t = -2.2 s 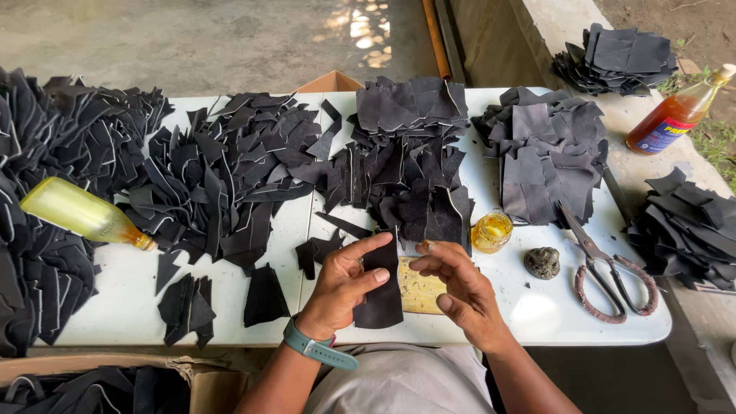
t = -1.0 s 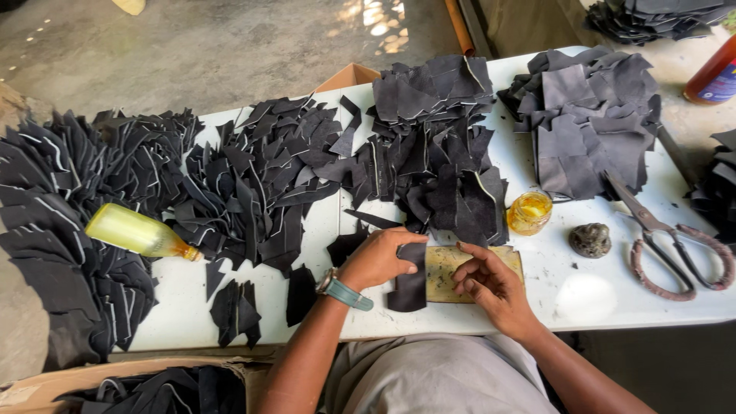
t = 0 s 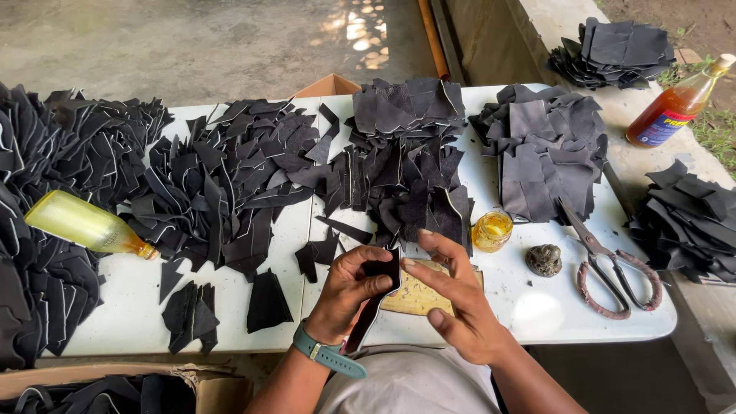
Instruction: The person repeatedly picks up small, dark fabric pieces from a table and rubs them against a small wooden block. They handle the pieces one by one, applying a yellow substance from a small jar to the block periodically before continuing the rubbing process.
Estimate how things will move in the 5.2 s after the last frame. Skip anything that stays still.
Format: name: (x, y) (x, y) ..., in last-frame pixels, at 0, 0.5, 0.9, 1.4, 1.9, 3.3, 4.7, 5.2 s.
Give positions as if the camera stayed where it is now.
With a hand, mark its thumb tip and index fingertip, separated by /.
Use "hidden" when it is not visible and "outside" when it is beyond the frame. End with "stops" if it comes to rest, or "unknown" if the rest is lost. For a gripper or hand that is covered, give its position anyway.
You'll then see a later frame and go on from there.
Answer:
dark rectangular fabric piece: (375, 293) (375, 292) (377, 286) (380, 276) (383, 284) (388, 278) (385, 258) (378, 256)
left hand: (389, 282)/(391, 258) (386, 278)/(389, 255) (385, 268)/(385, 239) (384, 278)/(381, 238) (388, 283)/(388, 246) (386, 268)/(388, 242) (394, 282)/(386, 232) (385, 279)/(377, 228)
right hand: (430, 314)/(406, 266) (427, 315)/(412, 270) (420, 341)/(408, 303) (499, 250)/(496, 235) (490, 254)/(479, 236) (439, 294)/(444, 241) (419, 324)/(409, 271) (432, 333)/(410, 303)

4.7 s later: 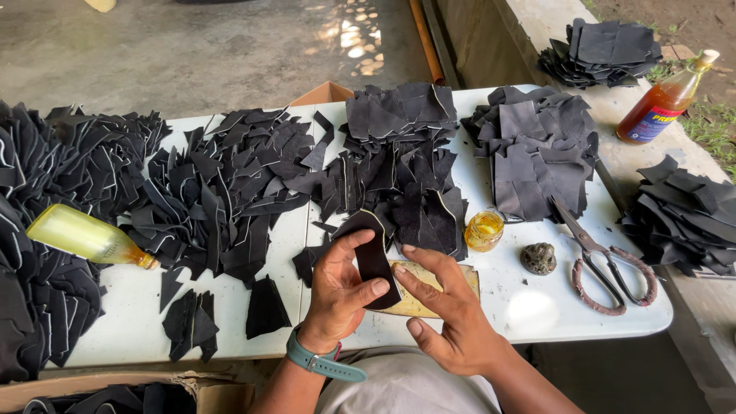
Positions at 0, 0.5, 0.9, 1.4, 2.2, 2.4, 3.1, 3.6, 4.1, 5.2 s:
dark rectangular fabric piece: (373, 260) (366, 258) (368, 264) (373, 271) (373, 284) (364, 194) (347, 184) hidden hidden hidden
left hand: (382, 283)/(372, 234) (373, 280)/(364, 231) (370, 288)/(370, 237) (374, 296)/(379, 242) (353, 274)/(353, 267) (355, 189)/(350, 186) (340, 205)/(354, 187) (269, 227)/(268, 218) (310, 256)/(317, 249) (318, 286)/(310, 257)
right hand: (407, 324)/(395, 271) (420, 332)/(398, 303) (406, 336)/(388, 297) (409, 307)/(396, 266) (400, 315)/(422, 236) (433, 291)/(467, 221) (427, 310)/(442, 243) (412, 319)/(413, 260) (419, 317)/(415, 262) (424, 303)/(422, 259)

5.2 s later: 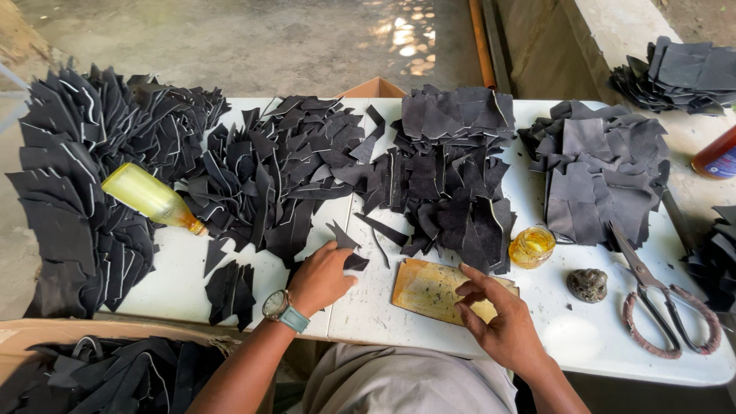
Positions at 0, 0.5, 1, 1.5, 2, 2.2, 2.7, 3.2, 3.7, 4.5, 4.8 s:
small jagged dark fabric scrap: (348, 251) (417, 277) (416, 294) (407, 298) (389, 294) (395, 289) (417, 276) (451, 269) (461, 274) hidden hidden
left hand: (354, 277)/(348, 247) (418, 303)/(407, 300) (397, 294)/(390, 280) (391, 288)/(390, 258) (370, 284)/(384, 271) (384, 281)/(384, 280) (399, 274)/(399, 275) (421, 265)/(423, 272) (431, 265)/(427, 269) (464, 304)/(461, 299) (361, 236)/(358, 232)
right hand: (460, 311)/(464, 266) (420, 302)/(458, 240) (435, 277)/(449, 232) (432, 292)/(443, 240) (411, 313)/(413, 251) (417, 294)/(434, 238) (443, 286)/(468, 233) (474, 279)/(496, 224) (487, 288)/(494, 225) (593, 365)/(551, 286) (546, 350)/(528, 279)

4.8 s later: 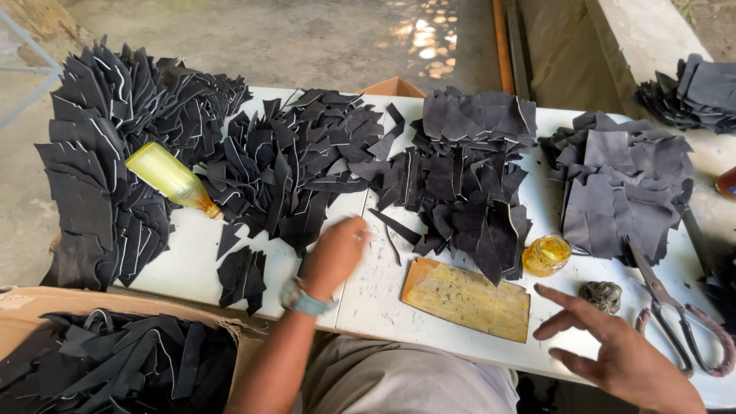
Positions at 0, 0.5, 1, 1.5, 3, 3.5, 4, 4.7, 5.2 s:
small jar of yellow glue: (546, 255) (541, 252) (539, 252) (545, 252) (570, 251) (570, 251) (570, 251) (545, 251) (546, 254)
long tapered dark fabric piece: hidden hidden (309, 220) (383, 198) (442, 289) (447, 292) (443, 288) (459, 280) (453, 274)
left hand: (370, 234)/(367, 230) (314, 212)/(311, 212) (312, 201)/(311, 205) (373, 210)/(370, 196) (445, 279)/(455, 257) (446, 294)/(461, 254) (440, 285)/(455, 244) (450, 292)/(459, 258) (446, 282)/(455, 251)
right hand: (551, 359)/(536, 287) (548, 275)/(545, 245) (537, 277)/(538, 250) (553, 277)/(551, 249) (534, 300)/(526, 244) (507, 307)/(496, 250) (475, 334)/(466, 285) (555, 276)/(545, 253) (548, 283)/(543, 255)

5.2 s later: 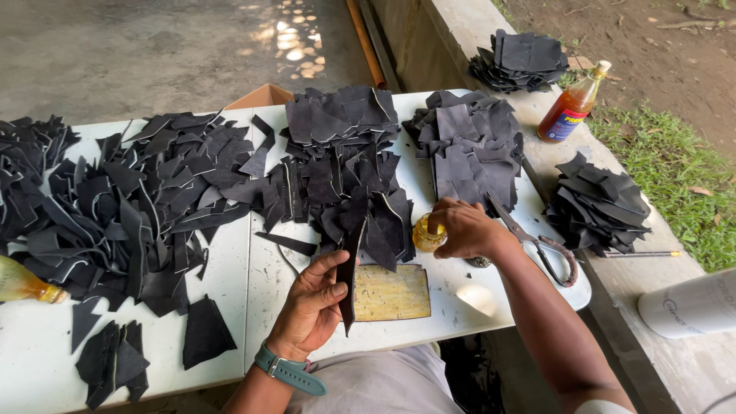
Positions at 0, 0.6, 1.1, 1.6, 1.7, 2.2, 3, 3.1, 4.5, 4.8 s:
long tapered dark fabric piece: (350, 276) (350, 273) (352, 275) (353, 276) (350, 281) (352, 295) (340, 277) (339, 274) (352, 227) (350, 219)
left hand: (344, 286)/(347, 253) (343, 286)/(345, 248) (344, 290)/(346, 251) (343, 293)/(345, 253) (343, 297)/(346, 255) (341, 317)/(350, 266) (344, 289)/(344, 260) (343, 286)/(343, 262) (333, 233)/(349, 234) (230, 192)/(233, 186)
right hand: (439, 256)/(430, 233) (383, 347)/(351, 309) (383, 319)/(360, 284) (376, 334)/(352, 304) (378, 313)/(358, 277) (393, 269)/(384, 227) (384, 325)/(363, 294) (383, 321)/(361, 288) (403, 293)/(409, 239) (394, 309)/(391, 255)

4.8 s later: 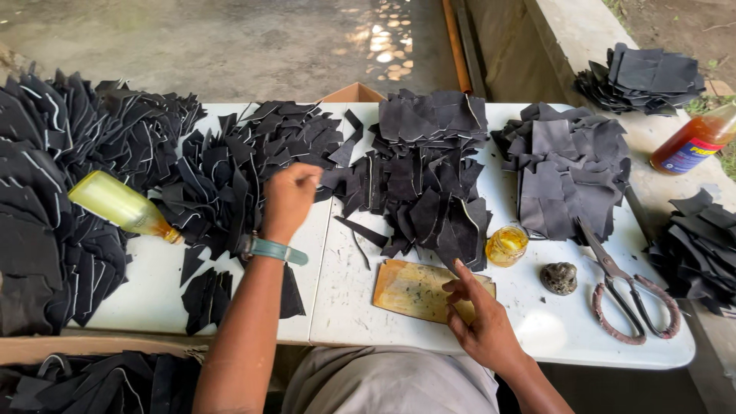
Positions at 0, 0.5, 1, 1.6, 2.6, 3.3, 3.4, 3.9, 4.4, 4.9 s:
dark triangular fabric piece: (333, 178) (326, 178) (329, 178) (330, 157) (425, 253) (420, 251) (420, 255) (402, 262) (413, 270) (412, 271)
left hand: (316, 175)/(319, 170) (319, 187)/(329, 171) (322, 187)/(330, 167) (332, 172)/(319, 164) (411, 276)/(414, 270) (422, 276)/(420, 254) (417, 272)/(419, 253) (410, 278)/(412, 244) (418, 285)/(422, 259) (420, 286)/(422, 248)
right hand: (452, 314)/(459, 259) (449, 321)/(450, 265) (449, 325)/(449, 269) (450, 326)/(448, 269) (439, 261)/(470, 208) (431, 266)/(468, 210) (422, 280)/(459, 221) (413, 302)/(435, 240) (508, 267)/(504, 245) (508, 272)/(500, 260)

